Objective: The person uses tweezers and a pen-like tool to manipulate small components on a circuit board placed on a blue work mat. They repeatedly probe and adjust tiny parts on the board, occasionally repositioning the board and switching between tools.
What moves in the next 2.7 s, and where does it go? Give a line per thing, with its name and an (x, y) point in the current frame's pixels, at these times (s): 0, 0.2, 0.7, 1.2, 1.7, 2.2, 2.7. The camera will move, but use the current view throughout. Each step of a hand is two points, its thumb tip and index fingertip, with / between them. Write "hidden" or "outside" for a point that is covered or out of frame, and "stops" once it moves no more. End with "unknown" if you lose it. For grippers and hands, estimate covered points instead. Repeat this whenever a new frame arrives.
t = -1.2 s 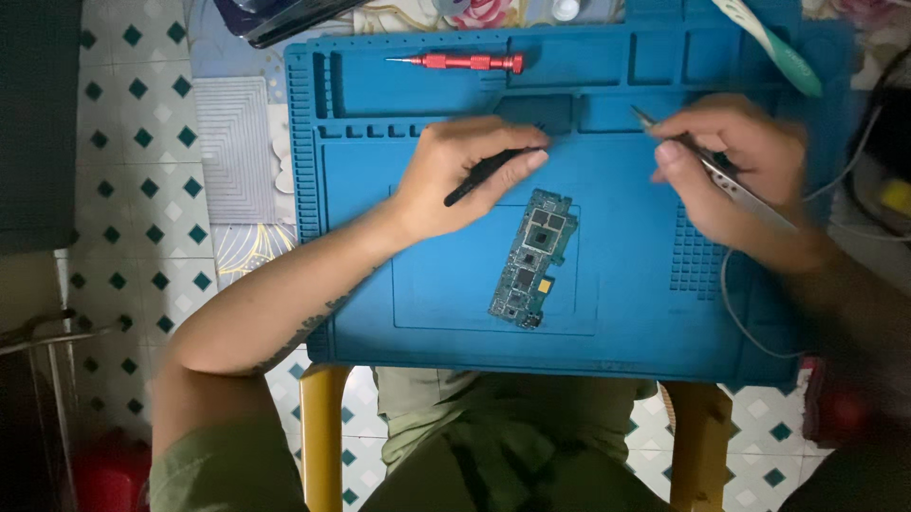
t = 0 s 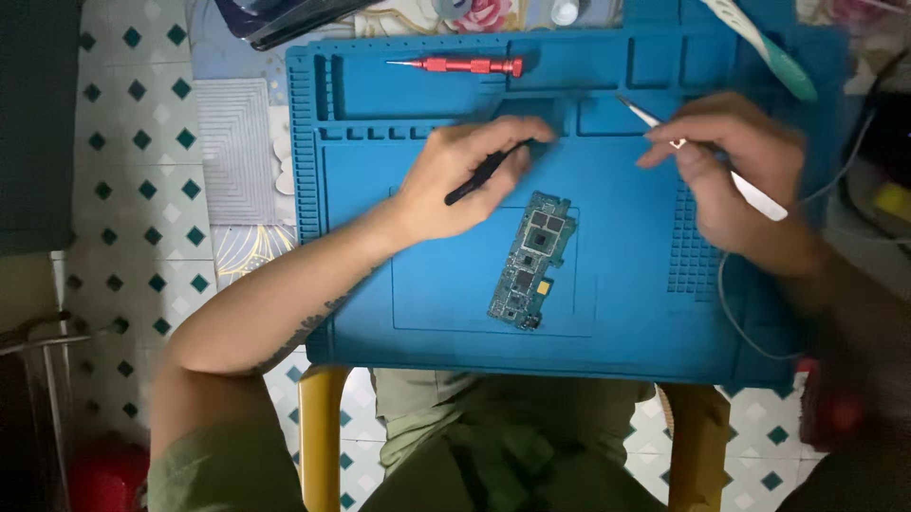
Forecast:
black tweezers: (488, 166) (490, 167) (483, 159) (487, 148) (467, 150) (462, 161) (474, 183)
silver tweezers: (705, 159) (707, 164) (715, 173) (723, 149) (731, 151) (739, 148) (710, 123)
left hand: (522, 156)/(550, 142) (521, 159)/(550, 140) (520, 148)/(538, 131) (514, 136)/(528, 112) (520, 148)/(515, 140) (516, 166)/(511, 159) (523, 196)/(524, 183)
right hand: (681, 151)/(653, 138) (678, 145)/(651, 142) (691, 150)/(653, 147) (709, 129)/(666, 125) (708, 122)/(673, 124) (727, 125)/(678, 113) (674, 92)/(658, 82)

